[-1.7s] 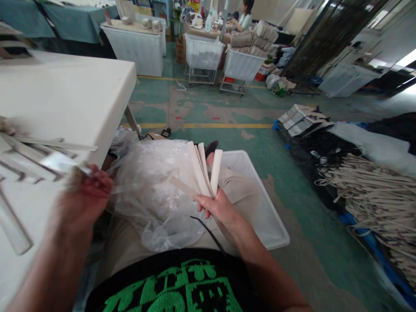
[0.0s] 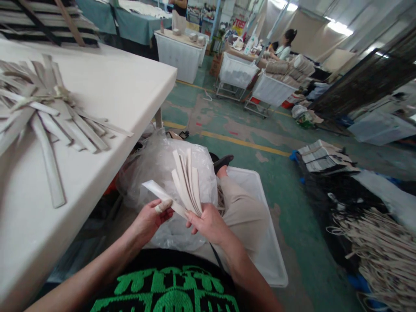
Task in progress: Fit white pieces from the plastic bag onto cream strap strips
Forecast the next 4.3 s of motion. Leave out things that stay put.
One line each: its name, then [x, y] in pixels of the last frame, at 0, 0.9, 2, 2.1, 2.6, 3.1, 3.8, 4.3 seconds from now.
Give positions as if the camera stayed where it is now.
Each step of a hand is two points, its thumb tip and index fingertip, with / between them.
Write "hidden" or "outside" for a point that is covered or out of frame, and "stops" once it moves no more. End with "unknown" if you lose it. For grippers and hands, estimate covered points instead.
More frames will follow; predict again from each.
bundle of cream strap strips: [191, 192] [186, 189] [192, 188] [192, 191] [213, 194] [205, 195] [193, 190] [201, 183]
translucent white plastic sleeve: [156, 192] [154, 185] [152, 187] [156, 192] [135, 189] [153, 202] [158, 201] [163, 205]
left hand: [172, 201]/[168, 203] [171, 199]/[172, 199] [159, 194]/[158, 193] [157, 195]/[157, 196] [154, 205]/[152, 200] [161, 204]/[162, 205] [167, 203]/[163, 205] [166, 204]/[160, 209]
right hand: [187, 213]/[186, 222] [182, 208]/[183, 216] [191, 206]/[191, 214] [191, 208]/[193, 217] [200, 209]/[204, 222] [200, 210]/[205, 221] [189, 208]/[190, 215] [190, 199]/[188, 201]

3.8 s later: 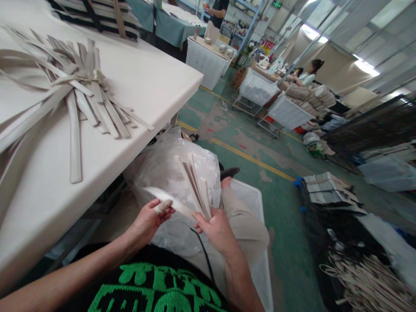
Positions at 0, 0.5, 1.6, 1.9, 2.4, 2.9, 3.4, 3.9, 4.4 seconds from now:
bundle of cream strap strips: [200, 195] [210, 190] [205, 195] [196, 193] [187, 195] [300, 214] [228, 188] [213, 177] [219, 183]
translucent white plastic sleeve: [165, 198] [169, 203] [168, 202] [167, 203] [168, 205] [185, 217] [186, 266] [191, 264] [182, 250]
left hand: [174, 203]/[168, 204] [172, 203]/[165, 206] [170, 203]/[166, 204] [177, 209]/[174, 211] [178, 215]/[177, 216] [142, 186]/[146, 182] [184, 209]/[185, 223] [193, 218]/[191, 226] [191, 205]/[187, 207]
right hand: [194, 213]/[193, 220] [196, 204]/[193, 205] [189, 224]/[187, 212] [185, 218]/[183, 213] [180, 219]/[178, 213] [279, 231]/[273, 238] [211, 199]/[207, 195] [200, 196]/[202, 203] [202, 196]/[202, 204]

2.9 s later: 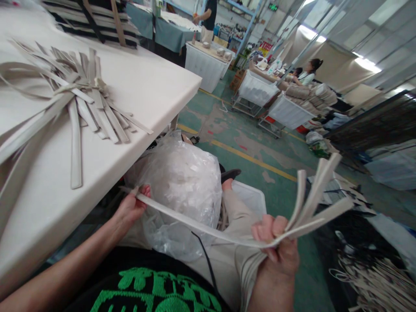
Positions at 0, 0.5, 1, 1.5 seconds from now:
bundle of cream strap strips: [302, 217] [228, 190] [213, 180] [219, 185]
translucent white plastic sleeve: [185, 221] [187, 272] [191, 269] [182, 255]
left hand: [142, 190]/[146, 186] [184, 212]/[185, 227] [193, 222]/[191, 230] [191, 208]/[187, 210]
right hand: [280, 234]/[275, 242] [211, 201]/[207, 198] [200, 199]/[202, 207] [202, 199]/[202, 207]

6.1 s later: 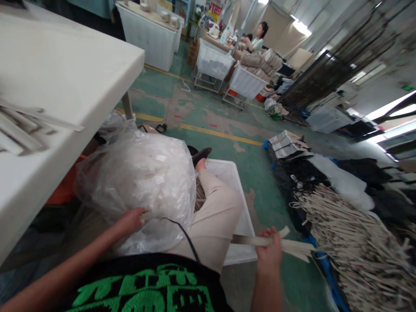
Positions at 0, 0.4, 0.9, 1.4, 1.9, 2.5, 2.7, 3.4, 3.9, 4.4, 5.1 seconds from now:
bundle of cream strap strips: [281, 244] [271, 205] [221, 195] [207, 191] [165, 187] [166, 162] [160, 158] [188, 147] [198, 137] [203, 137] [187, 165]
translucent white plastic sleeve: hidden hidden hidden [140, 201] [151, 211] [155, 201] [151, 201] [160, 199] [165, 192] [164, 190] [126, 198]
left hand: [146, 220]/[149, 214] [149, 215]/[144, 230] [146, 204]/[142, 191] [145, 201]/[144, 201] [151, 227]/[157, 222] [160, 225]/[157, 220] [162, 225]/[163, 227] [158, 230]/[155, 234] [149, 230]/[149, 231] [138, 236]/[141, 236] [134, 194]/[130, 197]
right hand: [273, 226]/[269, 227] [256, 213]/[248, 216] [210, 201]/[206, 205] [198, 202]/[194, 208] [153, 200]/[153, 204] [151, 184]/[152, 178] [147, 181]/[149, 175] [172, 158]/[175, 156] [180, 145]/[184, 144] [187, 144]/[190, 143] [181, 174]/[179, 176]

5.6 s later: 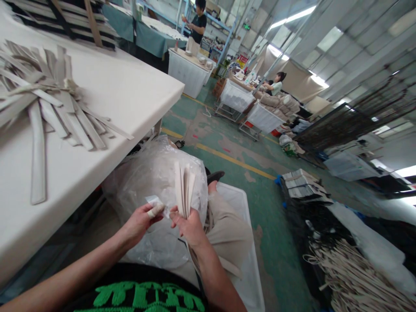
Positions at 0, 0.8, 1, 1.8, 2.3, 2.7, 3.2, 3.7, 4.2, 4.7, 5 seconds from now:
bundle of cream strap strips: [185, 196] [191, 205] [187, 216] [173, 222] [170, 222] [171, 221] [179, 218] [189, 221] [206, 210] [187, 200] [192, 203]
translucent white plastic sleeve: [159, 205] [146, 196] [144, 193] [142, 191] [142, 190] [142, 190] [137, 178] [159, 192] [179, 221] [176, 215] [175, 208]
left hand: [164, 207]/[163, 208] [152, 194]/[150, 197] [148, 191]/[148, 192] [148, 191]/[148, 194] [149, 191]/[150, 194] [151, 194]/[150, 197] [151, 193]/[150, 196] [169, 207]/[170, 212] [188, 247]/[187, 251] [186, 278]/[187, 280] [165, 200]/[173, 207]
right hand: [169, 213]/[170, 212] [184, 218]/[179, 226] [181, 232]/[177, 241] [170, 242]/[169, 250] [169, 242]/[169, 251] [169, 239]/[168, 246] [173, 234]/[171, 233] [182, 236]/[181, 238] [195, 219]/[190, 226] [176, 206]/[175, 210] [181, 216]/[179, 219]

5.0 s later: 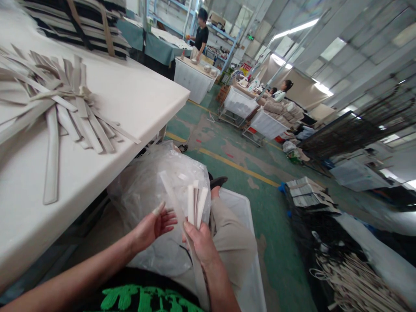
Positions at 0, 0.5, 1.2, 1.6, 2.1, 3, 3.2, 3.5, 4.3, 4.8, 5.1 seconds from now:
bundle of cream strap strips: [196, 209] [188, 223] [188, 223] [182, 230] [185, 229] [187, 223] [185, 227] [181, 226] [179, 226] [183, 220] [180, 223]
translucent white plastic sleeve: [179, 213] [170, 222] [177, 226] [172, 221] [174, 219] [178, 220] [175, 221] [171, 220] [171, 220] [176, 223] [172, 220]
left hand: [169, 204]/[176, 213] [166, 203]/[167, 205] [176, 213]/[175, 217] [173, 211]/[171, 212] [178, 218]/[175, 223] [185, 231]/[184, 233] [177, 213]/[180, 216] [174, 210]/[176, 214] [171, 206]/[173, 210] [179, 221]/[180, 226] [174, 211]/[173, 213]
right hand: [185, 222]/[182, 225] [179, 239]/[181, 244] [181, 236]/[180, 243] [177, 242]/[179, 251] [180, 242]/[181, 250] [176, 234]/[175, 231] [175, 240]/[175, 242] [174, 241]/[177, 246] [173, 238]/[175, 245] [177, 230]/[173, 231] [175, 232]/[174, 238]

